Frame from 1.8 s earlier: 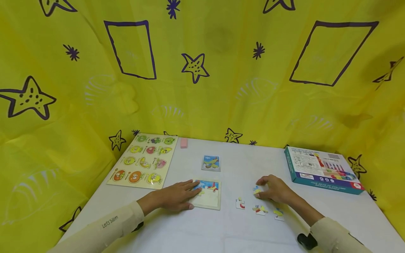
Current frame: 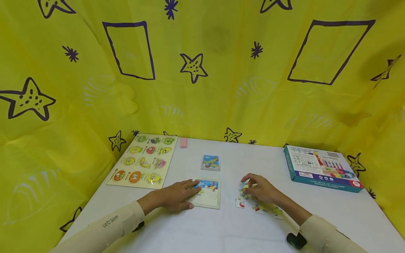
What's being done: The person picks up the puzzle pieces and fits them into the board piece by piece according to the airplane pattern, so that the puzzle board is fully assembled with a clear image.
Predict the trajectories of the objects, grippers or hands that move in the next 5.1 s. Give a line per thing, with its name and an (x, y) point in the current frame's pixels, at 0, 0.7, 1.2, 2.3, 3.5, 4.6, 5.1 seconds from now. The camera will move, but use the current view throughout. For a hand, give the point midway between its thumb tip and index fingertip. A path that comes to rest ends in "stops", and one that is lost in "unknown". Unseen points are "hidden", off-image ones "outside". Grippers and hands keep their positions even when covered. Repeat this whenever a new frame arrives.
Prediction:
blue and yellow jigsaw piece: (244, 188) (236, 188) (226, 189) (205, 189) (203, 191) (206, 193) (206, 193)
right hand: (245, 187) (235, 188) (225, 187) (209, 190) (210, 192) (248, 187) (272, 188)

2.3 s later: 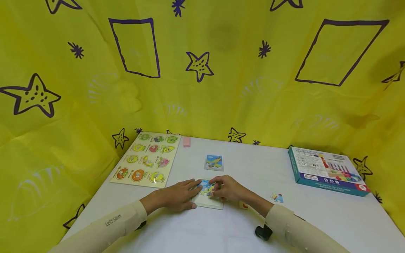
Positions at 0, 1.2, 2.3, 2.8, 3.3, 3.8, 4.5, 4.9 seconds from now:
right hand: (212, 190) (213, 192) (252, 188) (277, 189) (282, 198) (283, 200) (281, 200) (279, 198)

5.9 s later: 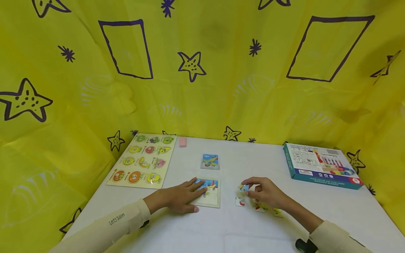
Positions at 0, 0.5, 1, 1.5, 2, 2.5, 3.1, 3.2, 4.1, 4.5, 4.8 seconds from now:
jigsaw piece with blue sky edge: (244, 188) (233, 187) (225, 188) (215, 189) stops
right hand: (247, 190) (237, 191) (229, 191) (219, 191) (215, 190) (216, 192) stops

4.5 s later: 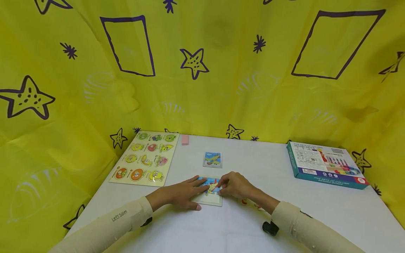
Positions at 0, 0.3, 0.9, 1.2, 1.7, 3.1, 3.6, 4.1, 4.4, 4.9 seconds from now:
white jigsaw piece with red mark: (244, 202) (244, 202) (244, 202) (244, 202) (244, 202) (242, 199) (241, 199) (239, 199) (237, 196) (234, 193)
right hand: (221, 192) (221, 191) (221, 192) (223, 192) (235, 192) (244, 200) (244, 201) (241, 201) (240, 198) (234, 190)

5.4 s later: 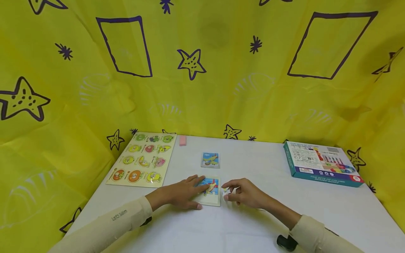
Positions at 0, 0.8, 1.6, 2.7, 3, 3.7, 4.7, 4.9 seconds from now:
white jigsaw piece with red mark: (227, 194) (220, 198) (205, 197) (200, 197) stops
left hand: (209, 197) (200, 195) stops
right hand: (226, 194) (221, 198) (207, 197) (204, 197) (203, 197) (201, 197) (216, 196) (222, 196)

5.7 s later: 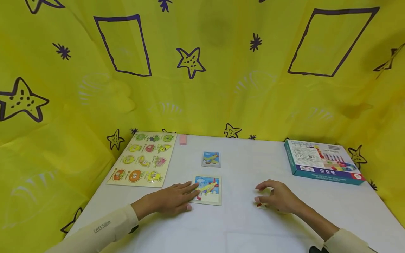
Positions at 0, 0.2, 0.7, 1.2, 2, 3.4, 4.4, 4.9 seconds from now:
yellow, red and white jigsaw piece: (259, 204) (259, 204) (261, 202) (262, 202) (265, 203) (233, 197) (213, 195) (208, 196)
right hand: (258, 196) (261, 199) (261, 203) (263, 207) (267, 205) (235, 201) (215, 196) (212, 197)

